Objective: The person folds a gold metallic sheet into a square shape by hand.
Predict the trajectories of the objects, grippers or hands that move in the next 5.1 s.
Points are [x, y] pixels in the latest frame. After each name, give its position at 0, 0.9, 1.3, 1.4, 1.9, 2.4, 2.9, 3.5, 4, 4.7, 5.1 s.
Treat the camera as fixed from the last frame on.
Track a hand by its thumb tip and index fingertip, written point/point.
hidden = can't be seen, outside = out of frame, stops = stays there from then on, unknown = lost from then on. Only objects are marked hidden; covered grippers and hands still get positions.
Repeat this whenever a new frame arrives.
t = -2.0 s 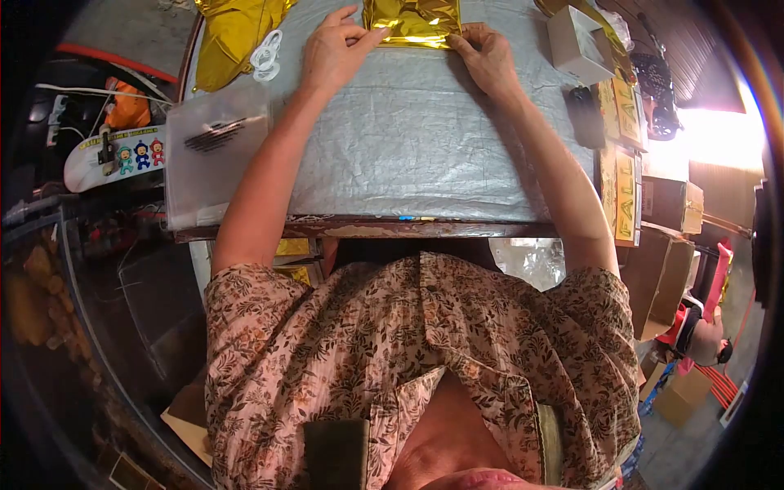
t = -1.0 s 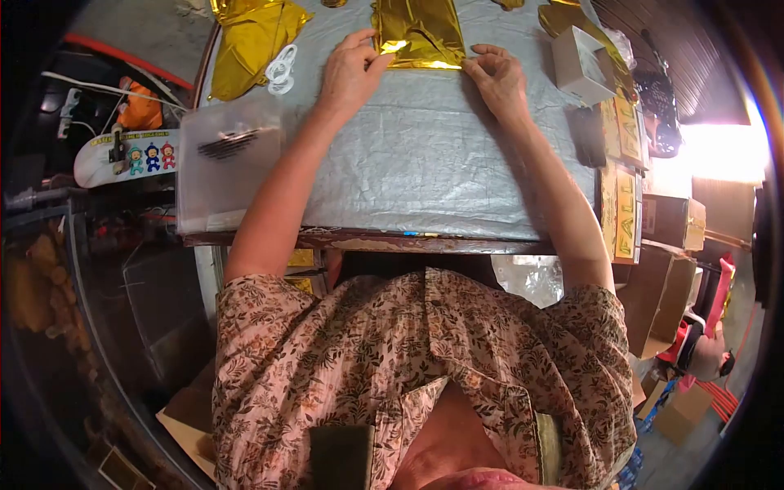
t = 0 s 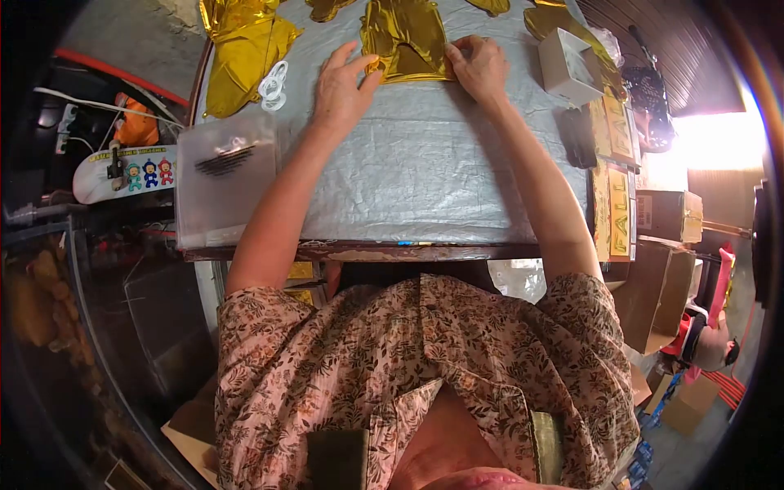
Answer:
gold foil balloon sheet: [407, 43] [404, 56] [409, 54] [410, 55] [415, 57] [419, 46] [459, 50] [493, 99] [432, 136] [431, 141] [420, 140]
left hand: [377, 73]/[373, 55] [410, 33]/[418, 18] [413, 36]/[420, 19] [413, 36]/[420, 19] [414, 34]/[418, 5] [352, 21]/[349, 13] [402, 70]/[418, 68] [471, 121]/[468, 101] [380, 110]/[412, 101] [399, 109]/[427, 98] [356, 82]/[387, 65]
right hand: [447, 49]/[456, 47] [404, 74]/[422, 35] [433, 101]/[434, 66] [451, 58]/[454, 41] [439, 31]/[455, 36] [449, 22]/[444, 23] [516, 26]/[502, 19] [559, 91]/[545, 72] [486, 134]/[480, 127] [498, 123]/[482, 107] [464, 114]/[450, 103]

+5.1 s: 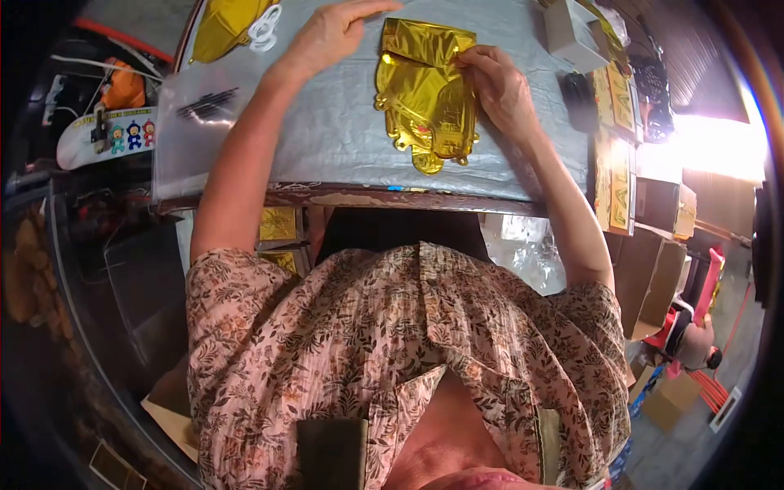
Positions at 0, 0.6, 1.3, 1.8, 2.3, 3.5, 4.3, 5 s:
gold foil balloon sheet: [426, 93] [436, 94] [437, 72] [439, 63] [433, 61] [445, 60] stops
left hand: [362, 24]/[397, 9] [392, 51]/[432, 27] outside [401, 21]/[397, 5] [418, 39]/[417, 17] [439, 43]/[436, 15] [426, 27]/[429, 3] [443, 35]/[448, 21]
right hand: [477, 69]/[463, 56] [491, 56]/[467, 33] [477, 17]/[475, 18] [447, 25]/outside [436, 30]/[446, 10] [488, 14]/[477, 8] [461, 46]/[456, 26] [467, 44]/[465, 25]

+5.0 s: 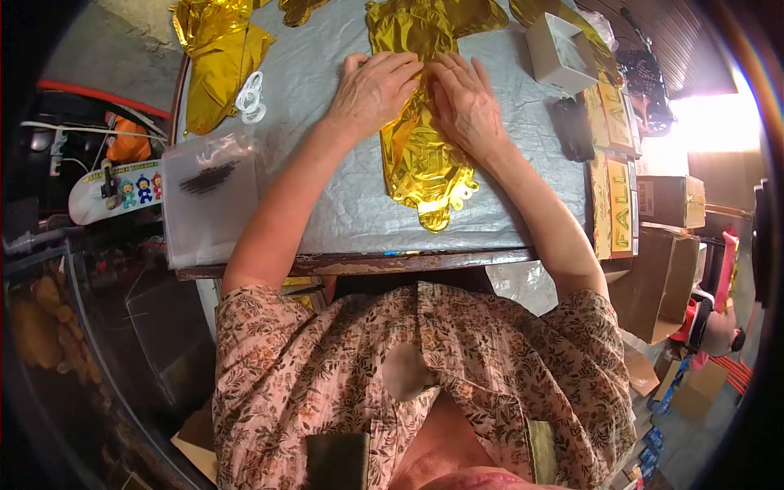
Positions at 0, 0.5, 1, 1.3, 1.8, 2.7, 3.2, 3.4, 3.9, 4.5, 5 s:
left hand: [413, 84]/[418, 66] [417, 75]/[421, 57] [426, 63]/[428, 46] [427, 66]/[436, 44] [425, 69]/[438, 44] [425, 68]/[437, 43] [426, 68]/[437, 44] [426, 68]/[437, 43] [426, 67]/[437, 42] [428, 68]/[431, 42] [428, 67]/[430, 41]
right hand: [439, 89]/[434, 69] [435, 90]/[434, 70] [447, 84]/[447, 63] [478, 28]/[505, 31] [488, 8]/[502, 1] [476, 47]/[449, 28] [479, 47]/[450, 33] [487, 48]/[462, 24] [494, 54]/[454, 31] [490, 51]/[456, 34] [495, 58]/[456, 33]

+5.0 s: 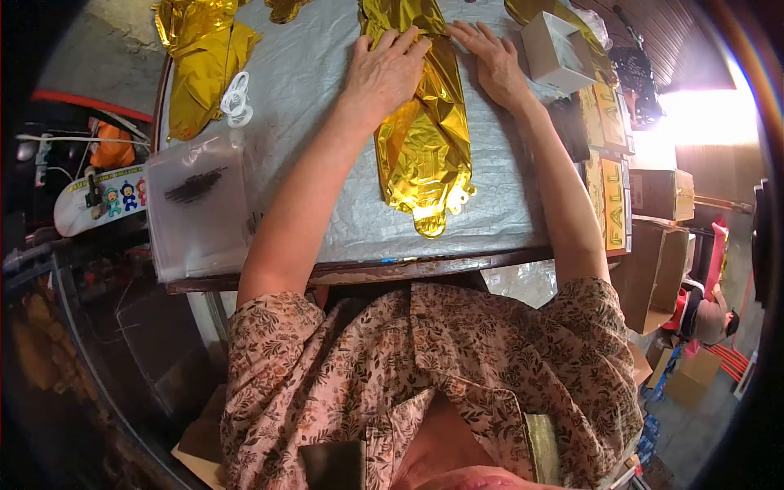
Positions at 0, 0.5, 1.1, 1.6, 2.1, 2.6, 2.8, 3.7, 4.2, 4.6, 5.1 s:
left hand: [419, 64]/[422, 38] [420, 64]/[422, 37] [406, 51]/[407, 27] [399, 52]/[405, 29] [396, 50]/[403, 29] [401, 53]/[408, 24] [396, 51]/[401, 24] [355, 75]/[390, 53] [355, 72]/[380, 55] [352, 77]/[380, 56] [368, 92]/[399, 70]
right hand: [487, 55]/[448, 30] [490, 61]/[447, 35] [479, 57]/[447, 35] [486, 60]/[447, 37] [481, 66]/[441, 48] [476, 82]/[441, 67] [476, 81]/[440, 67] [481, 83]/[441, 69] [476, 82]/[448, 69] stops

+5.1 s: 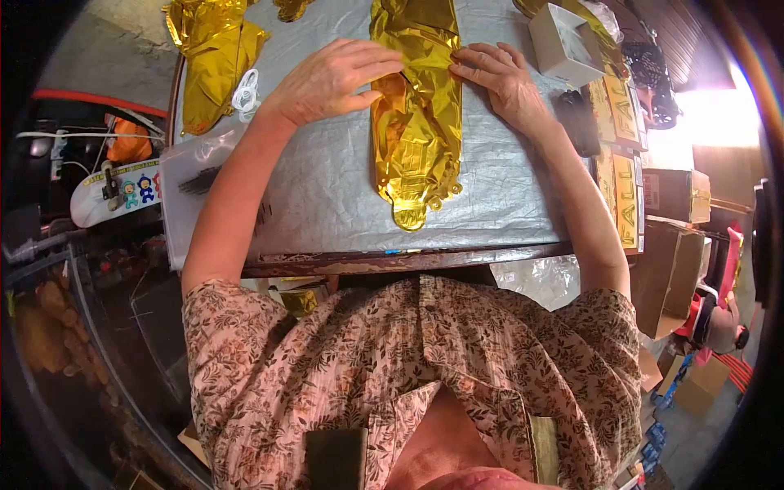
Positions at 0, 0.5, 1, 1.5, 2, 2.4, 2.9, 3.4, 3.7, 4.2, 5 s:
left hand: [371, 85]/[401, 63] [351, 102]/[367, 89] [367, 89]/[393, 74] [366, 81]/[404, 54] [379, 82]/[409, 48] [374, 85]/[408, 54] [366, 80]/[385, 51] [371, 87]/[389, 61] [370, 83]/[387, 47] [366, 84]/[382, 47] [374, 78]/[382, 30]

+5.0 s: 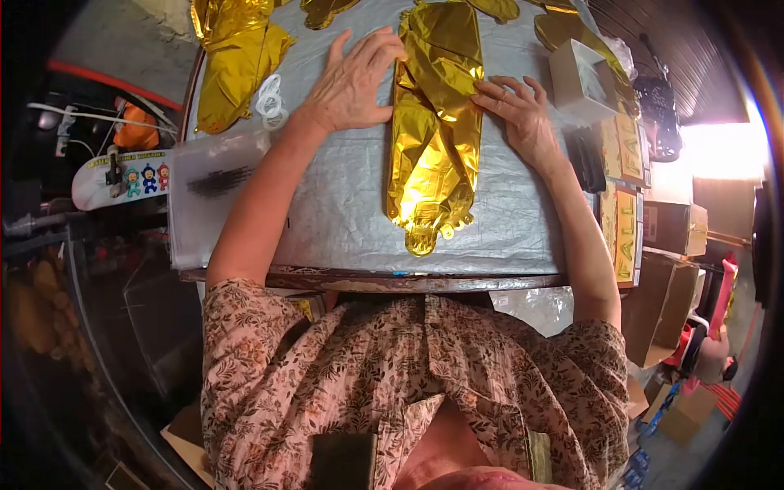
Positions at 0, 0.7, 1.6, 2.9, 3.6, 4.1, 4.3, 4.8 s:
gold foil balloon sheet: [436, 120] [436, 126] [438, 118] [443, 61] [439, 60] [436, 55] stops
left hand: [399, 99]/[413, 52] [404, 106]/[426, 88] [406, 106]/[419, 85] [407, 78]/[392, 75] [408, 77]/[390, 77] [407, 77]/[389, 79] [405, 77]/[388, 81] [402, 78]/[382, 85]
right hand: [497, 108]/[477, 96] [498, 106]/[478, 94] [481, 113]/[480, 92] [478, 89]/[479, 77] [475, 84]/[479, 79] [476, 87]/[481, 85] [475, 87]/[480, 84] [472, 86]/[476, 80]

